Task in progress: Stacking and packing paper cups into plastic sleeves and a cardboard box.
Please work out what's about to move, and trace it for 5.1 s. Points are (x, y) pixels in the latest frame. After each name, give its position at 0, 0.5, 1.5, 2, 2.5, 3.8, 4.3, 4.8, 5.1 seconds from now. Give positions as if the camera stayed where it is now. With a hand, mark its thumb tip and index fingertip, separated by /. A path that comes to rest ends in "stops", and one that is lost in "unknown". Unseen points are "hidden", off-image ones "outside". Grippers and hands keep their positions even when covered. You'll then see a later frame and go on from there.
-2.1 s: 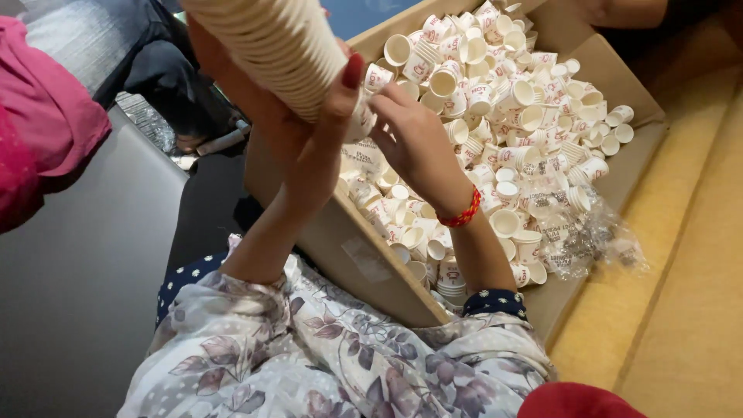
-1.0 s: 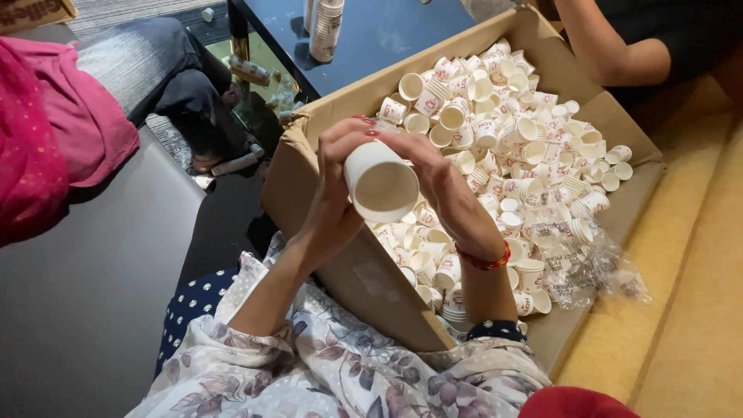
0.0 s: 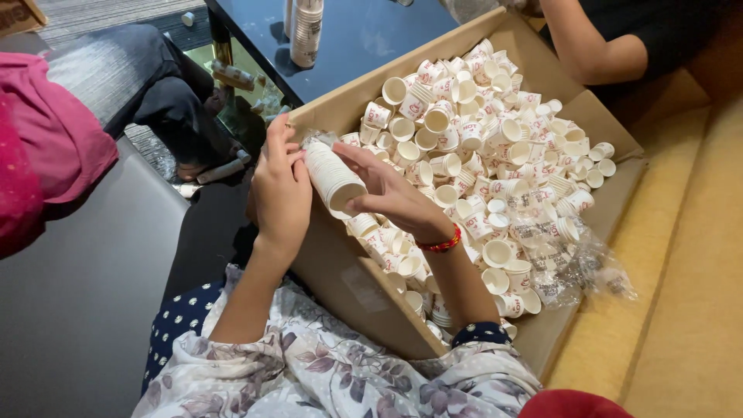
tall stack of paper cups: (332, 176) (337, 173) (334, 185) (330, 180) (355, 178) (362, 177) (357, 169) (348, 167) (349, 166)
clear printed plastic sleeve: (316, 142) (308, 147) (310, 146) (304, 145) (339, 140) (348, 133) (343, 133) (329, 154) (330, 155)
left hand: (297, 155)/(289, 114) (300, 156)/(296, 137) (299, 162)/(297, 158) (298, 164)/(297, 159) (328, 172)/(319, 168) (333, 178)/(330, 175) (332, 176)/(334, 173) (338, 182)/(336, 182) (339, 180)/(337, 181)
right hand: (349, 207)/(332, 147) (360, 196)/(336, 153) (358, 214)/(321, 158) (350, 206)/(330, 148) (385, 206)/(353, 150) (388, 203)/(359, 146) (383, 197)/(356, 140) (367, 177)/(354, 144) (368, 177)/(352, 146)

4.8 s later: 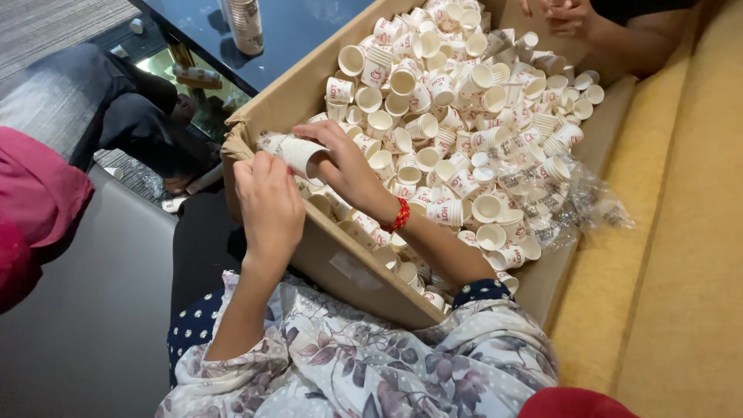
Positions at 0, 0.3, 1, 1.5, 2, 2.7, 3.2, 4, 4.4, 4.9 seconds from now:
tall stack of paper cups: (298, 154) (300, 153) (300, 152) (304, 157) (304, 158) (338, 203) (336, 177) (323, 219) (324, 281) (327, 325)
clear printed plastic sleeve: (274, 145) (277, 146) (277, 146) (283, 154) (282, 156) (338, 210) (337, 182) (324, 223) (323, 287) (326, 326)
left hand: (291, 173)/(290, 172) (292, 170)/(290, 171) (293, 170)/(291, 170) (298, 176)/(298, 174) (299, 182)/(299, 188) (264, 193)/(282, 202) (283, 209)/(250, 179) (345, 243)/(283, 186) (365, 302)/(301, 238) (302, 325)/(281, 296)
right hand: (321, 161)/(298, 129) (324, 160)/(298, 131) (322, 158)/(299, 130) (311, 159)/(305, 139) (313, 161)/(302, 143) (355, 167)/(354, 158) (374, 151)/(375, 139) (353, 169)/(356, 156) (378, 275)/(354, 218) (361, 285)/(356, 278)

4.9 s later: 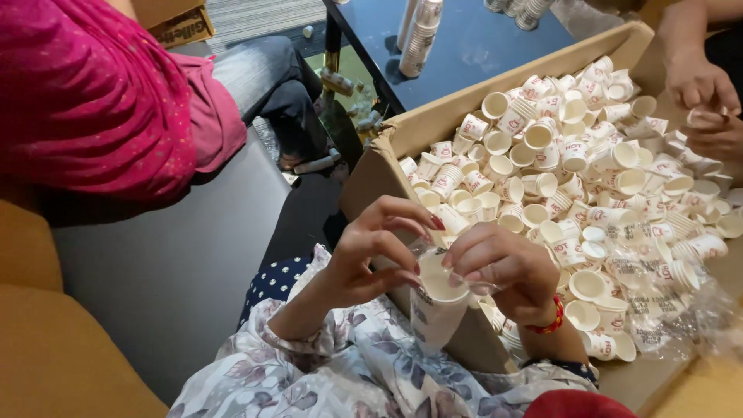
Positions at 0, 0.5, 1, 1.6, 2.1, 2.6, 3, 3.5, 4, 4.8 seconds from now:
tall stack of paper cups: (439, 302) (398, 326) (394, 340) (406, 317) (395, 309) (421, 319) (470, 296) (482, 168) (494, 23) (443, 84)
clear printed plastic sleeve: (438, 302) (398, 322) (395, 331) (406, 315) (397, 301) (421, 319) (470, 296) (482, 168) (494, 23) (443, 84)
left hand: (420, 292)/(413, 262) (399, 248)/(390, 251) (400, 213)/(389, 212) (403, 232)/(406, 248) (375, 214)/(388, 247) (398, 229)/(404, 244) (445, 264)/(470, 240) (471, 213)/(456, 149) (455, 216)/(437, 222) (440, 216)/(433, 217)
right hand: (477, 281)/(474, 275) (422, 310)/(411, 263) (431, 290)/(420, 280) (433, 263)/(451, 244) (476, 202)/(481, 190) (420, 241)/(421, 254) (449, 225)/(438, 206) (446, 206)/(443, 178) (464, 53)/(478, 31) unknown

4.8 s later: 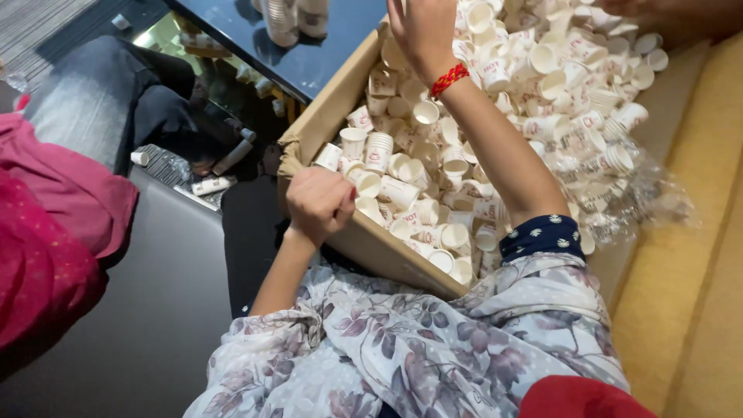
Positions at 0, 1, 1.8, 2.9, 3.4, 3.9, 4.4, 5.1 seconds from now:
short stack of paper cups: hidden (403, 179) (401, 146) (395, 141) (396, 155) (394, 151) (403, 156) (405, 157)
left hand: (354, 189)/(349, 191) (406, 214)/(422, 152) (411, 170)/(401, 107) (402, 168)/(398, 100) (397, 178)/(398, 134) (398, 174)/(398, 112) (399, 180)/(408, 125) (399, 184)/(407, 127)

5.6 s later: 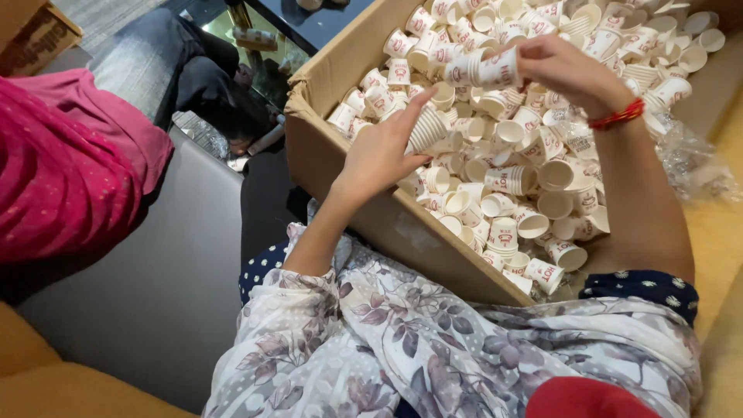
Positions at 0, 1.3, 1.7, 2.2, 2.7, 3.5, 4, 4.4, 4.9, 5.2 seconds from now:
short stack of paper cups: (423, 130) (438, 124) (421, 134) (445, 113) (436, 119) (433, 119) (443, 115) (433, 115) stops
left hand: (429, 160)/(430, 95) (426, 151)/(451, 97) (406, 159)/(423, 123) (426, 143)/(456, 65) (424, 148)/(451, 88) (415, 150)/(436, 97) (420, 147)/(446, 78) (423, 141)/(449, 70) (420, 145)/(435, 94) (421, 141)/(435, 89)
right hand: (509, 70)/(495, 74) (482, 103)/(479, 93) (472, 135)/(477, 123) (477, 98)/(464, 97) (445, 130)/(441, 130) (455, 148)/(433, 129) (461, 81)/(447, 97) (454, 94)/(433, 106) (425, 161)/(424, 139) (428, 174)/(417, 153)

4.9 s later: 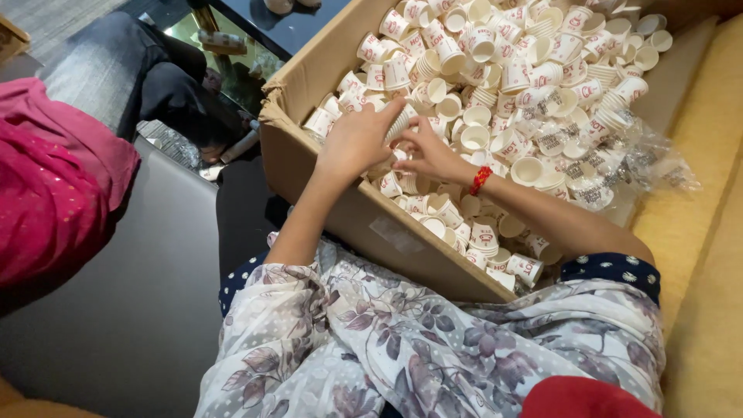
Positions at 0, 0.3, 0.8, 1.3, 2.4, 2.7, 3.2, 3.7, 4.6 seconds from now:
short stack of paper cups: (398, 123) (396, 119) (398, 120) (398, 123) (408, 129) (417, 116) (410, 120) (407, 121) (408, 109)
white paper cup with red print: hidden hidden hidden hidden hidden hidden (433, 160) (438, 95) hidden
left hand: (389, 149)/(400, 98) (390, 144)/(400, 93) (388, 149)/(407, 76) (381, 152)/(399, 102) (387, 153)/(415, 80) (401, 152)/(439, 84) (390, 144)/(424, 88) (387, 148)/(419, 91) (395, 136)/(410, 79)
right hand: (396, 164)/(394, 142) (400, 176)/(387, 156) (421, 117)/(402, 90) (427, 160)/(412, 118) (414, 95)/(404, 109) (439, 65)/(405, 75) (436, 156)/(431, 158) (427, 114)/(427, 88) (446, 87)/(436, 85)

